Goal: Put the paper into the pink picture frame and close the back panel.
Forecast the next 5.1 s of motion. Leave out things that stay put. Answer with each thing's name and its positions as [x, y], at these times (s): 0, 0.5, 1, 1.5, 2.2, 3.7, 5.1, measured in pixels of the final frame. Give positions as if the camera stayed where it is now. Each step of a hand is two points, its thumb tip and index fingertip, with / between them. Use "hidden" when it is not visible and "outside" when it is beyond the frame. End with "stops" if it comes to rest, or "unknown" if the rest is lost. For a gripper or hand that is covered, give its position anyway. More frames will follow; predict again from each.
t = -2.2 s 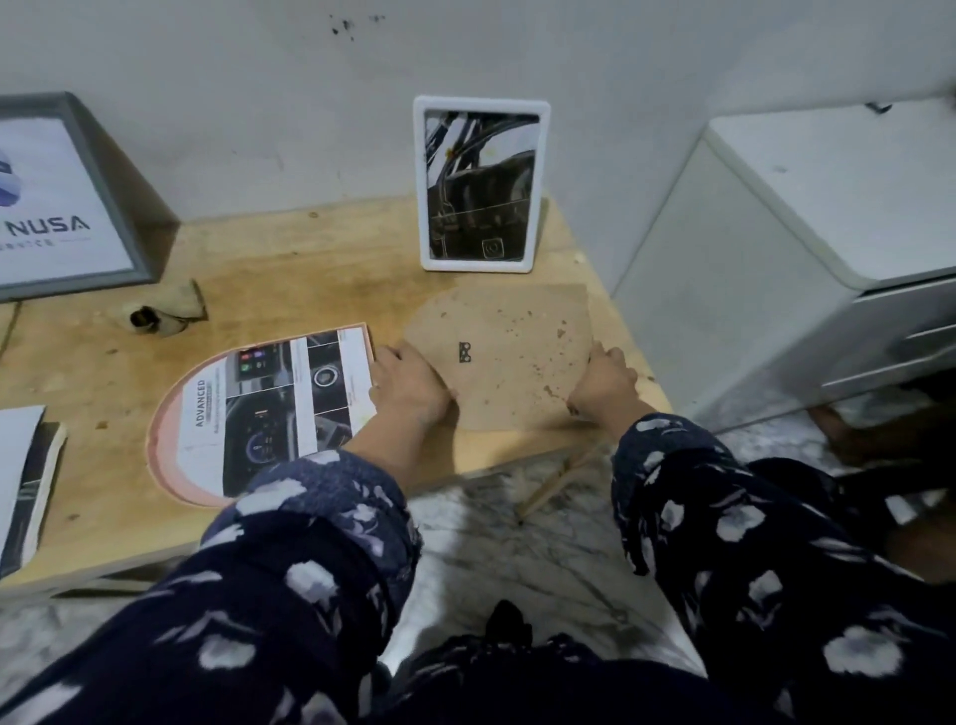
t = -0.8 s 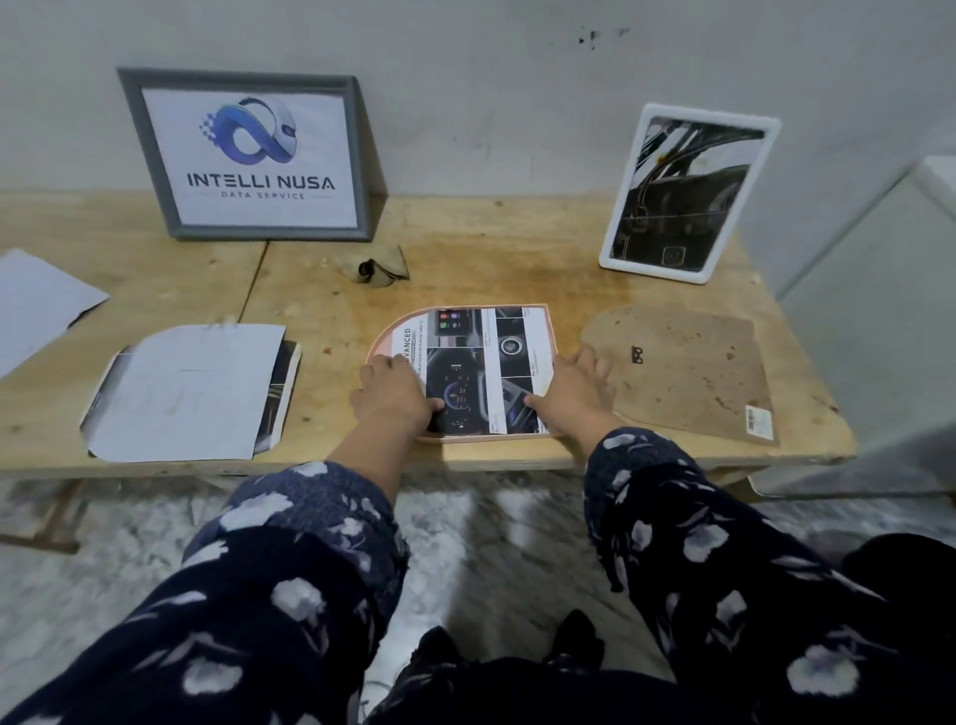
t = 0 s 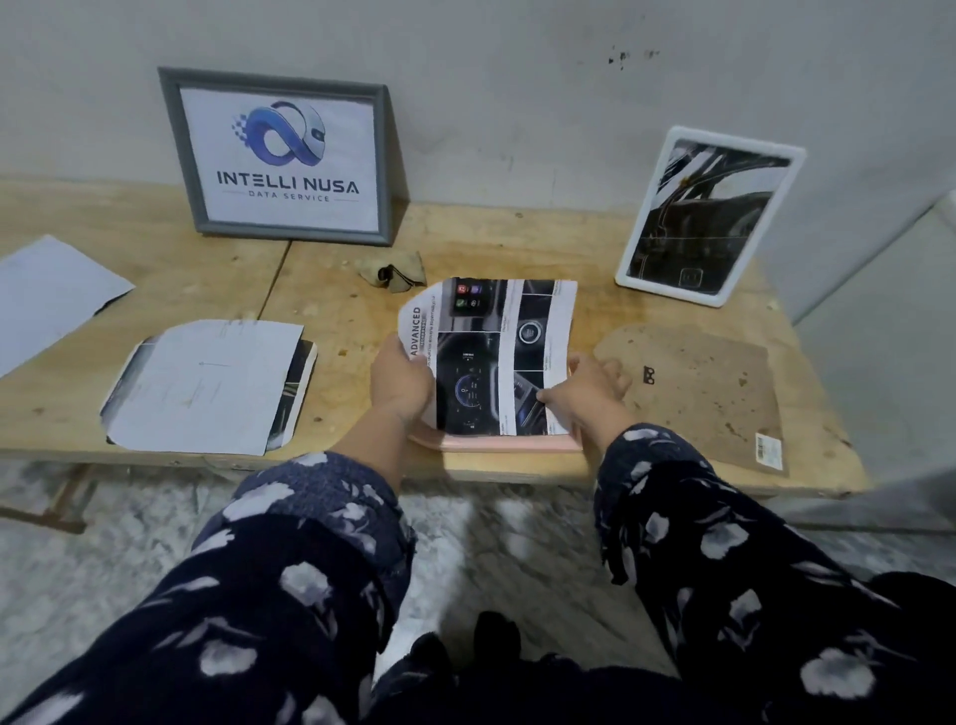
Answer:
car dashboard brochure sheet: [487, 356] [293, 319] [96, 341] [56, 324] [37, 321] [62, 307] [62, 307]
truck picture paper with white back: [205, 386] [205, 386] [205, 386] [205, 386] [205, 386] [227, 306] [489, 380]
left hand: [414, 352]/[414, 344] [251, 355]/[184, 349] [20, 388]/outside outside [70, 330]/[67, 317] [158, 265]/[143, 248] [455, 387]/[430, 358]
right hand: [539, 393]/[565, 361] [393, 312]/[380, 299] [167, 314]/[159, 311] [89, 291]/[83, 269] [166, 302]/[167, 288] [304, 297]/[317, 285] [556, 374]/[556, 350]

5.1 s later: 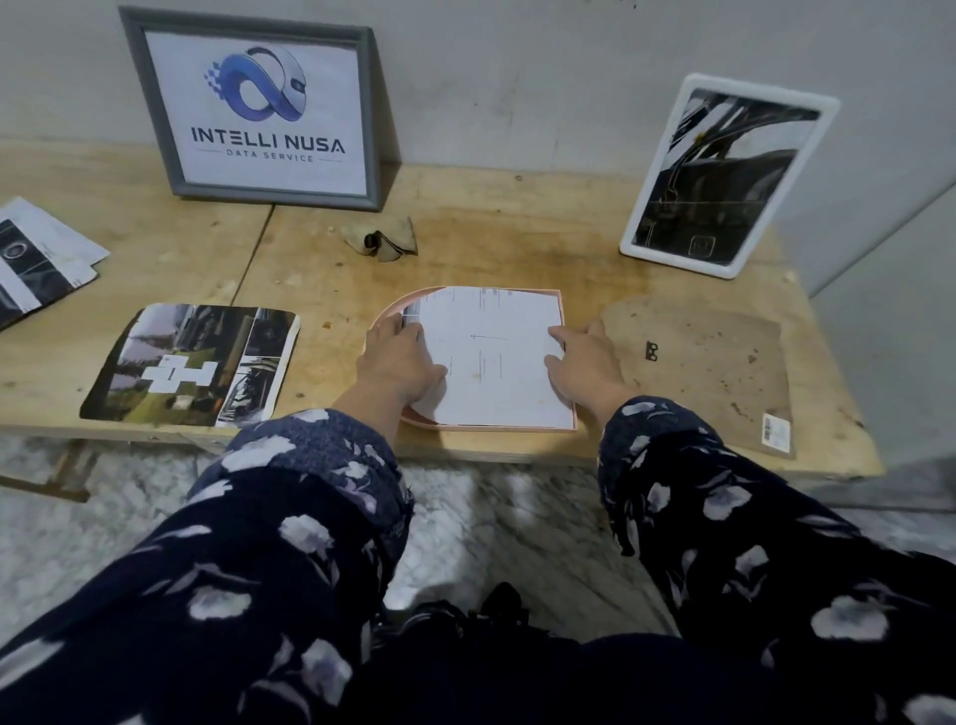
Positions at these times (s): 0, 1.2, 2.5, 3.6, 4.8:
brown arched back panel: [702, 375] [673, 362] [502, 317] [475, 351] [478, 358]
left hand: [444, 362]/[419, 332] [631, 388]/[611, 349] [467, 342]/[397, 293] [428, 390]/[374, 335] [433, 393]/[382, 325]
right hand: [553, 350]/[554, 324] [770, 446]/[778, 411] [601, 375]/[600, 345] [580, 388]/[567, 372] [563, 410]/[549, 330]

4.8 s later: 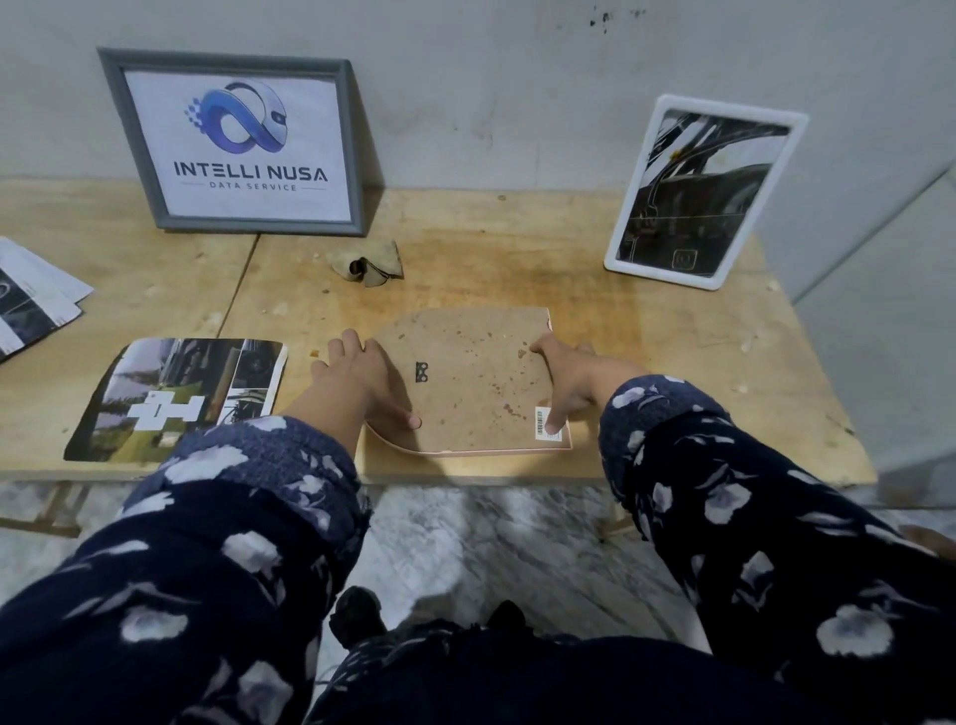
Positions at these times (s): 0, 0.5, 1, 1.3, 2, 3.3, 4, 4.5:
brown arched back panel: [469, 378] [470, 379] [476, 381] [476, 381] [504, 384] [472, 381] [466, 375] [460, 370]
left hand: [422, 419]/[369, 351] [423, 420]/[371, 344] [445, 400]/[386, 342] [445, 401]/[386, 341] [504, 339]/[490, 296] [435, 389]/[406, 366] [409, 402]/[404, 382] [308, 358]/[312, 351]
right hand: [554, 431]/[537, 350] [544, 428]/[522, 329] [548, 430]/[539, 330] [547, 428]/[535, 327] [513, 452]/[524, 372] [527, 455]/[540, 397] [464, 450]/[462, 431] [457, 437]/[451, 418]

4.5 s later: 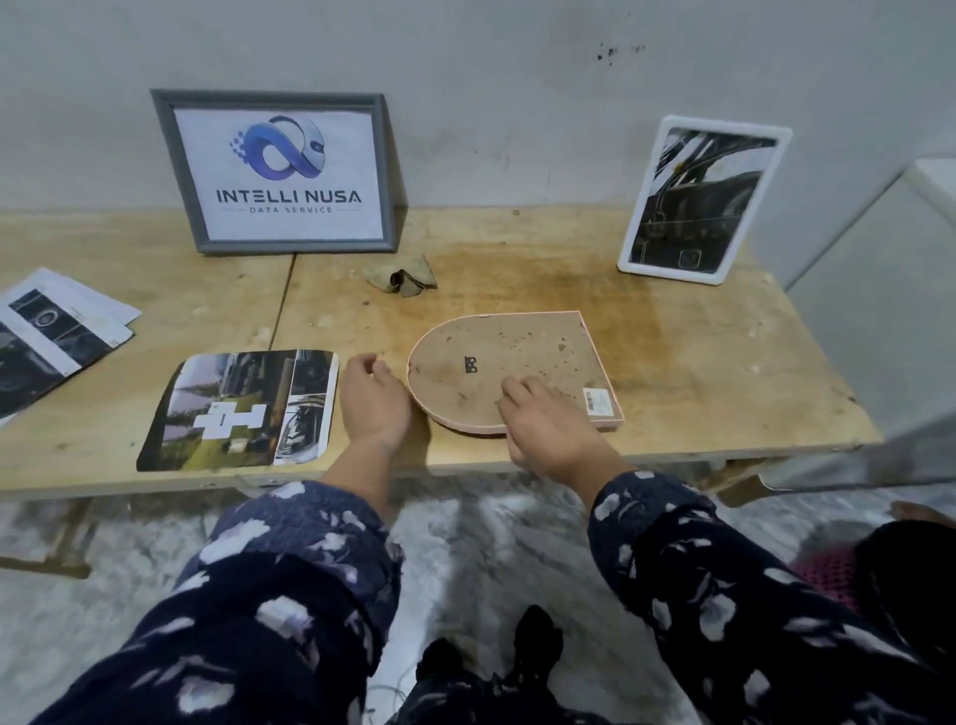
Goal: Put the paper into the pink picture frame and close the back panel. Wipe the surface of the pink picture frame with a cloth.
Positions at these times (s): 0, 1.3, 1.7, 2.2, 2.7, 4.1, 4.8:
pink arched picture frame: [512, 372] [498, 331] [494, 337] stops
small beige cloth: [402, 275] [402, 275] [402, 275] [395, 279] [394, 243] [443, 394] [459, 286]
left hand: [372, 359]/[370, 355] [434, 321]/[426, 328] [431, 322]/[415, 318] [394, 347]/[363, 317] [405, 342]/[363, 318] [462, 406]/[386, 341] [468, 401]/[429, 347]
right hand: [514, 423]/[506, 408] [564, 318]/[555, 337] [546, 305]/[555, 312] [409, 293]/[393, 288] [394, 251]/[391, 242] [460, 397]/[427, 389] [477, 289]/[455, 284]

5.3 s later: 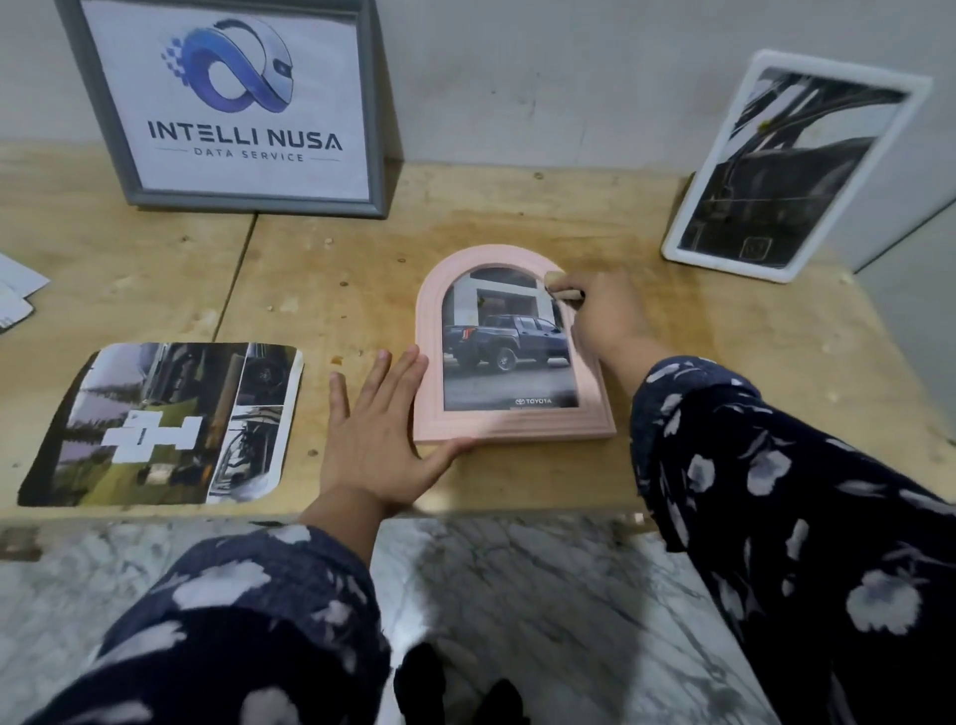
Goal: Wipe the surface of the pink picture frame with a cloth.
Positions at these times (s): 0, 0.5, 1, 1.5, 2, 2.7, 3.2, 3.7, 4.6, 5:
small beige cloth: [565, 288] [593, 402] [587, 418] [450, 415] [485, 258] [471, 368] [496, 296] [504, 326] [528, 300] [535, 375]
right hand: [595, 313]/[555, 289] [619, 440]/[581, 387] [609, 448]/[584, 411] [464, 422]/[441, 392] [493, 269]/[476, 247] [481, 388]/[455, 358] [511, 297]/[482, 296] [534, 340]/[500, 322] [566, 305]/[540, 303] [558, 391]/[536, 393]

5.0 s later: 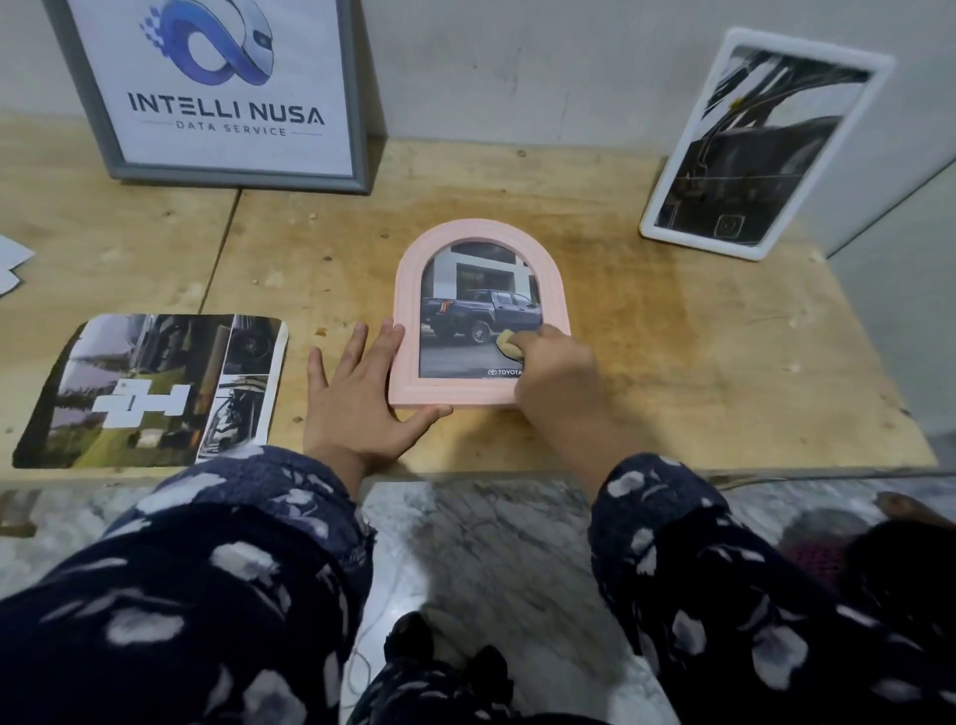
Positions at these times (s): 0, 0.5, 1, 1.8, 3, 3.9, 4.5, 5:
pink arched picture frame: [480, 314] [480, 314] [480, 314] [482, 315] outside [292, 115] [502, 97] [496, 96]
truck picture paper with white back: [480, 309] [480, 309] [480, 309] [482, 310] outside [289, 112] [502, 98] [497, 97]
small beige cloth: [511, 345] [445, 353] [434, 385] [570, 324] [59, 209] [126, 213] [168, 216] [168, 216]
left hand: [446, 399]/[399, 321] [445, 394]/[395, 319] [443, 394]/[395, 320] [394, 311]/[378, 293] outside [159, 86]/[180, 91] [415, 59]/[426, 69] [423, 62]/[396, 48]
right hand: [532, 361]/[513, 364] [466, 356]/[444, 334] [454, 377]/[423, 374] [569, 289]/[558, 297] [97, 224]/[79, 200] [394, 112]/[373, 94] [598, 105]/[583, 89] [583, 114]/[578, 89]

